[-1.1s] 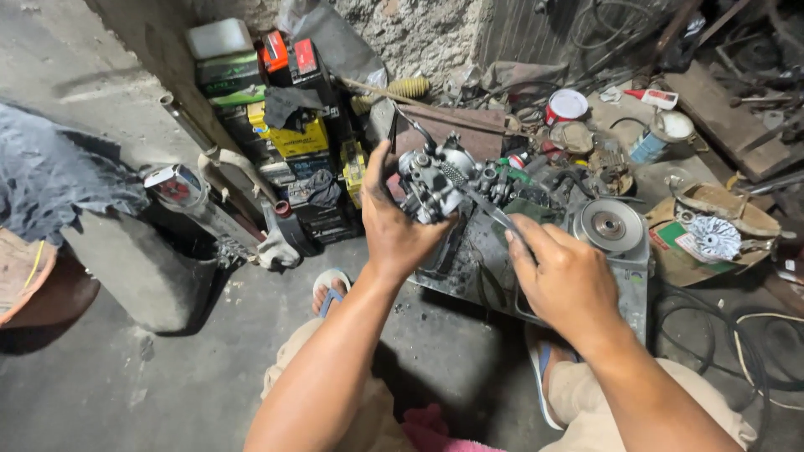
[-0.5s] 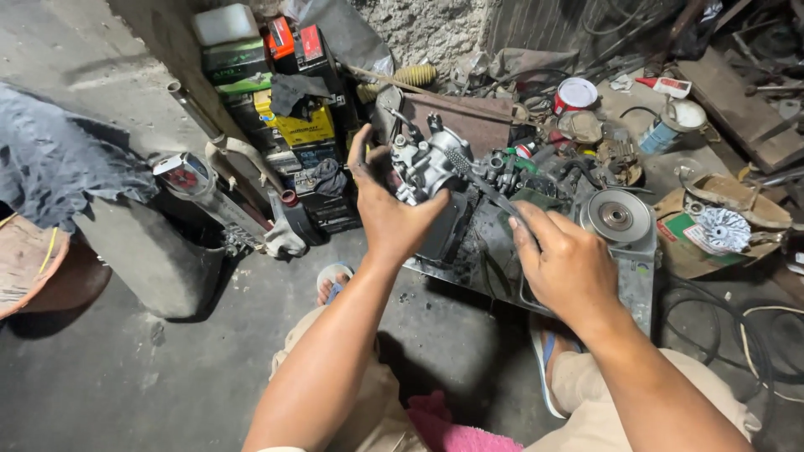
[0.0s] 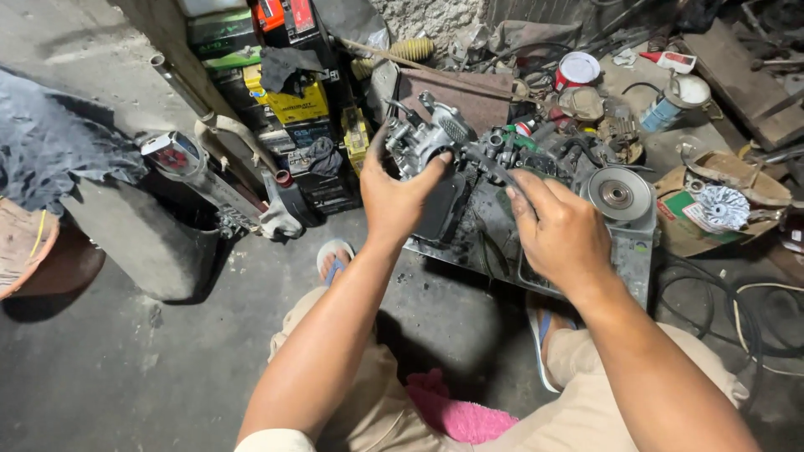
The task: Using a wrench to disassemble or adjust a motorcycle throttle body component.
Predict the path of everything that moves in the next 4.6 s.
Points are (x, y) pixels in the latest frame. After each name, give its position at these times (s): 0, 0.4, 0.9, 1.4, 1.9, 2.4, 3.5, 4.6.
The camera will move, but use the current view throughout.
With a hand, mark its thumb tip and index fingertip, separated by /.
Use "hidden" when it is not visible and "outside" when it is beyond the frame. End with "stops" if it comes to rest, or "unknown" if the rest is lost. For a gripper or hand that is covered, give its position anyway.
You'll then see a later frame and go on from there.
silver metal throttle body (carburetor): (425, 141) (419, 134) (422, 137) (425, 144) (412, 148) (418, 148) (419, 141) (443, 145)
gray long-handled wire brush: (495, 169) (482, 165) (472, 150) (479, 143) (476, 158) (478, 219) (531, 149) (495, 180)
left hand: (447, 156)/(389, 124) (425, 131)/(419, 142) (424, 125)/(428, 137) (425, 132)/(427, 138) (384, 130)/(407, 142) (385, 121)/(420, 137) (399, 141)/(406, 137) (471, 166)/(413, 132)
right hand: (513, 192)/(513, 176) (498, 187)/(497, 172) (487, 167)/(485, 157) (494, 164)/(498, 151) (496, 175)/(498, 165) (483, 232)/(486, 230) (557, 169)/(557, 159) (509, 187)/(519, 196)

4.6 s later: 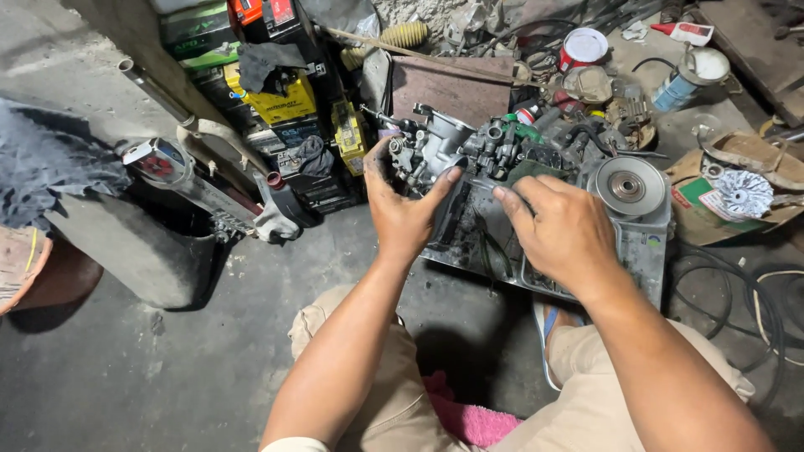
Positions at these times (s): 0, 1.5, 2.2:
gray long-handled wire brush: (487, 186) (493, 211) (486, 189)
right hand: (502, 194)/(514, 203) (486, 224)/(498, 220) (486, 202)/(489, 199)

